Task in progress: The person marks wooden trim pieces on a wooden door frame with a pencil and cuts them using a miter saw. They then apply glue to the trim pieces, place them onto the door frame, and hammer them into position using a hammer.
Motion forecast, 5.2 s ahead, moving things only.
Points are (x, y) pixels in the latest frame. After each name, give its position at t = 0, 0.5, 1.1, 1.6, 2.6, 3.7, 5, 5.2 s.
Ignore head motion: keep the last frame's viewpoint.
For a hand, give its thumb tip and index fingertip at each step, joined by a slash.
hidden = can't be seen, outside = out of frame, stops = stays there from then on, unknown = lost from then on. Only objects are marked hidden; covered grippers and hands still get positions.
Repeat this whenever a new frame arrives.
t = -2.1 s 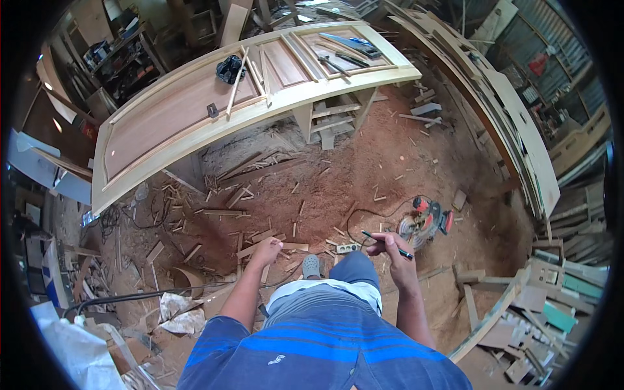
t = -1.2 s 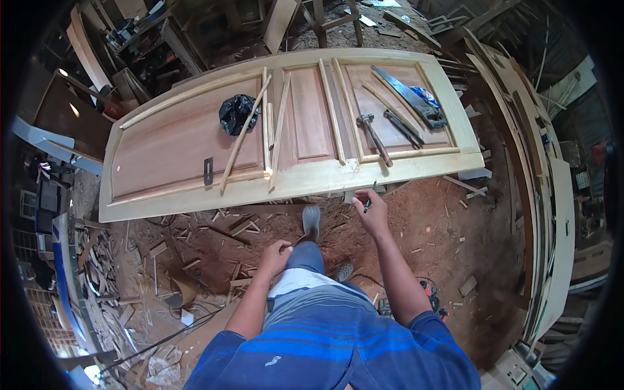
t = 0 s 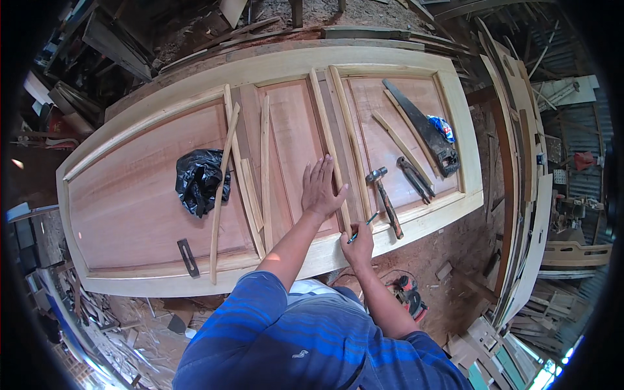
dark green pencil: (363, 227) (363, 227) (362, 227) (362, 226) (375, 257) (394, 247) (292, 181) (275, 189)
long wooden trim strip: (266, 174) (266, 174) (266, 174) (264, 185) (313, 167) (300, 177) (268, 198) (230, 208)
left hand: (346, 186)/(329, 156) (345, 186)/(329, 157) (344, 186)/(330, 157) (291, 189)/(278, 171) (324, 173)/(316, 166) (315, 185)/(308, 174) (283, 223)/(278, 203) (242, 227)/(235, 208)
right hand: (346, 234)/(354, 226) (345, 233)/(354, 227) (344, 232)/(353, 226) (342, 231)/(353, 225) (359, 254)/(358, 245) (380, 261)/(380, 253) (282, 203)/(280, 196) (264, 202)/(270, 191)

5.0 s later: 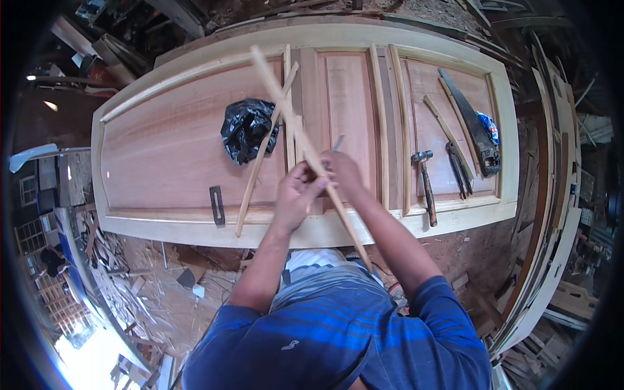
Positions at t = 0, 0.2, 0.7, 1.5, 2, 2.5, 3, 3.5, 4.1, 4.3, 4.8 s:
dark green pencil: (336, 146) (319, 152) (383, 201) (447, 321) (440, 360) (421, 377) outside outside outside outside outside
long wooden trim strip: (311, 156) (271, 161) (325, 155) (468, 267) (480, 315) (464, 334) (451, 366) outside outside outside (419, 386)
short wooden trim strip: (299, 141) (302, 146) (351, 188) (469, 342) (455, 381) outside outside outside outside outside outside
left hand: (324, 179)/(322, 159) (282, 176)/(278, 158) (332, 163)/(330, 149) (464, 304)/(469, 283) (446, 354)/(462, 341) (433, 370)/(447, 364) (418, 388)/(429, 383) outside (360, 368)/(363, 363) (356, 364)/(358, 361) (345, 377)/(344, 373)
right hand: (323, 167)/(322, 160) (305, 163)/(313, 153) (359, 209)/(361, 196) (431, 324)/(438, 308) (426, 356)/(442, 353) (414, 368)/(426, 373) (398, 386)/(406, 388) outside outside outside outside

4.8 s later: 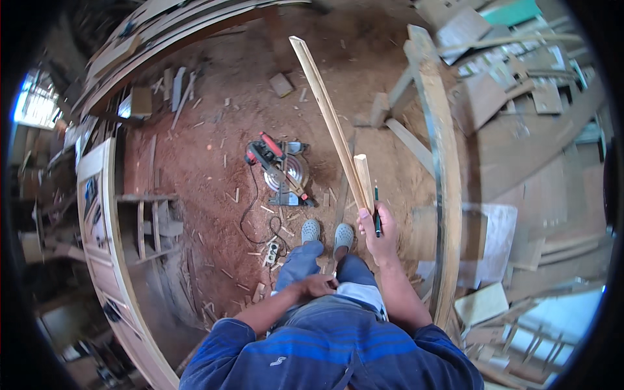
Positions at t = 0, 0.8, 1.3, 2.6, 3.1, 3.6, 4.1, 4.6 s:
dark green pencil: (377, 209) (331, 218) (306, 201) (313, 178) (320, 160) (333, 174) (306, 177) (320, 169)
long wooden trim strip: (341, 146) (281, 201) (268, 208) (265, 203) (259, 214) (267, 209) (264, 212) (271, 210)
short wooden trim strip: (366, 185) (308, 208) (288, 203) (300, 182) (306, 157) (320, 170) (312, 179) (312, 179)
left hand: (335, 293)/(334, 288) (303, 225)/(298, 214) (281, 205)/(282, 203) (275, 204)/(274, 203) (262, 212)/(261, 212) (259, 209)/(261, 210) (256, 212)/(259, 213) (270, 206)/(274, 205)
right hand: (363, 210)/(361, 210) (318, 218)/(318, 224) (296, 206)/(299, 203) (309, 183)/(313, 179) (314, 163)/(316, 161) (326, 176)/(330, 172) (301, 182)/(300, 181) (316, 172)/(316, 170)

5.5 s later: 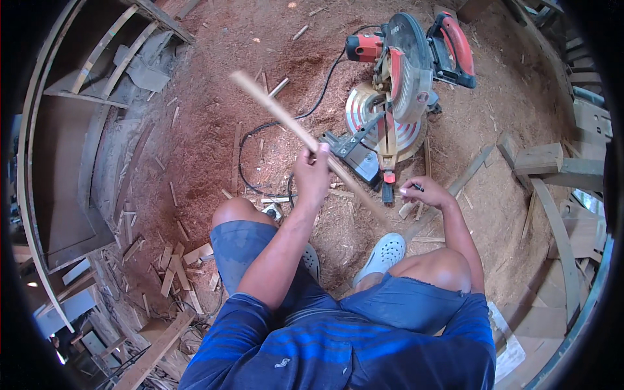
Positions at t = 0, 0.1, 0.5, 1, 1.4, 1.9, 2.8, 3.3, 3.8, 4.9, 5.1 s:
dark green pencil: (414, 186) (418, 181) (441, 166) (436, 161) (458, 160) hidden hidden hidden hidden hidden hidden
long wooden trim strip: (312, 144) (311, 154) (348, 123) (332, 169) (338, 171) stops
red and grey miter saw: (402, 86) (402, 86) (402, 86) (402, 86) (402, 86) (406, 83) (405, 100) (407, 102) (404, 113) (400, 108) (398, 112)
left hand: (324, 146)/(324, 148) (312, 143)/(315, 148) (325, 148)/(324, 125) (336, 175)/(333, 166) (350, 163)/(337, 170) (353, 162)/(342, 168) (348, 167)/(343, 169) (350, 163)/(342, 166) (357, 158)/(340, 168) stops
right hand: (403, 191)/(403, 192) (405, 183)/(403, 183) (424, 168)/(419, 166) (428, 155)/(423, 163) (451, 151)/(450, 161) (450, 6)/(452, 24) (475, 54)/(457, 72) (470, 46)/(453, 65) (472, 77)/(452, 91) (471, 93)/(450, 107) (469, 106)/(450, 115)

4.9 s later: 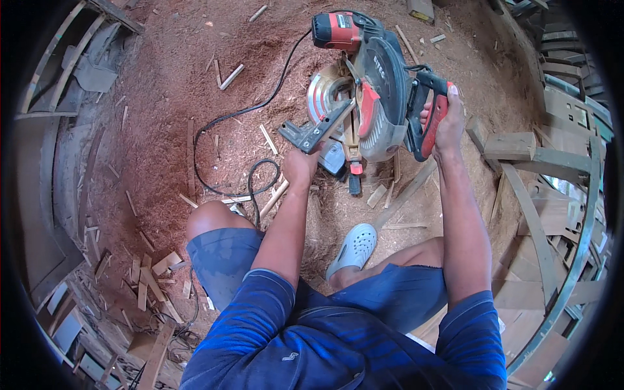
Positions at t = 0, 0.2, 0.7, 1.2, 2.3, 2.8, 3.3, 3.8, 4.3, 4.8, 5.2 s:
dark green pencil: hidden hidden hidden hidden hidden hidden hidden hidden (457, 165) (486, 158) (468, 165)
long wooden trim strip: (304, 159) (304, 160) (306, 161) (305, 161) (307, 162) (306, 161) (297, 164) (272, 158) (272, 123) (311, 140) (297, 93)
short wooden trim strip: (397, 164) (397, 164) (397, 164) (397, 164) (397, 164) (397, 164) (397, 164) (397, 164) (482, 138) (567, 153) (544, 148)
red and grey miter saw: (372, 97) (369, 101) (371, 100) (371, 98) (370, 101) (369, 101) (372, 78) (371, 65) stops
left hand: (325, 147)/(303, 158) (324, 147)/(303, 158) (326, 146)/(307, 156) (327, 147)/(309, 157) (327, 146)/(308, 158) (327, 148)/(308, 157) (315, 156)/(296, 165) (277, 153)/(272, 169) (271, 130)/(269, 140) (329, 154)/(291, 137) (142, 99)/(133, 94)
right hand: (455, 87)/(430, 99) (451, 100)/(428, 107) (450, 117)/(424, 122) (447, 124)/(421, 128) (440, 136)/(416, 135) (445, 126)/(420, 126) (443, 35)/(434, 54) (401, 154)/(405, 150) (450, 152)/(449, 156) (454, 148)/(446, 134) (465, 139)/(453, 134)

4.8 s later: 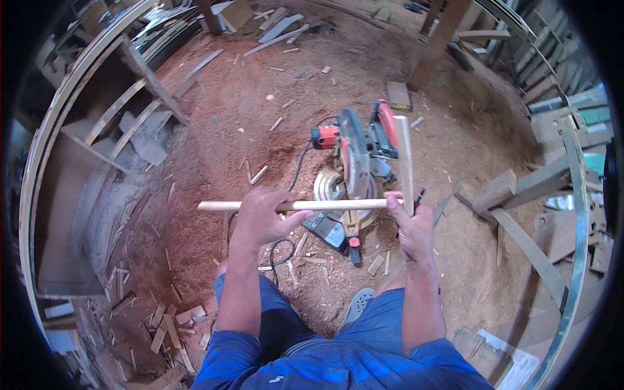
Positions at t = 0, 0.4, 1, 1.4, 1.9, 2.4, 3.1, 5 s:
dark green pencil: (417, 201) (418, 213) (416, 210) (407, 234) (393, 374) hidden (63, 60) (69, 89)
long wooden trim strip: (300, 206) (293, 182) (288, 177) (226, 177) hidden hidden hidden (47, 138)
short wooden trim strip: (406, 166) (426, 172) (430, 170) (431, 174) hidden hidden hidden (51, 86)
left hand: (311, 213)/(291, 205) (215, 176)/(205, 172) (167, 162)/(174, 156) (134, 137)/(146, 129) unknown
right hand: (387, 200)/(387, 194) (409, 195)/(404, 195) (411, 194)/(404, 197) (388, 219)/(383, 223) (259, 366)/(282, 352) unknown

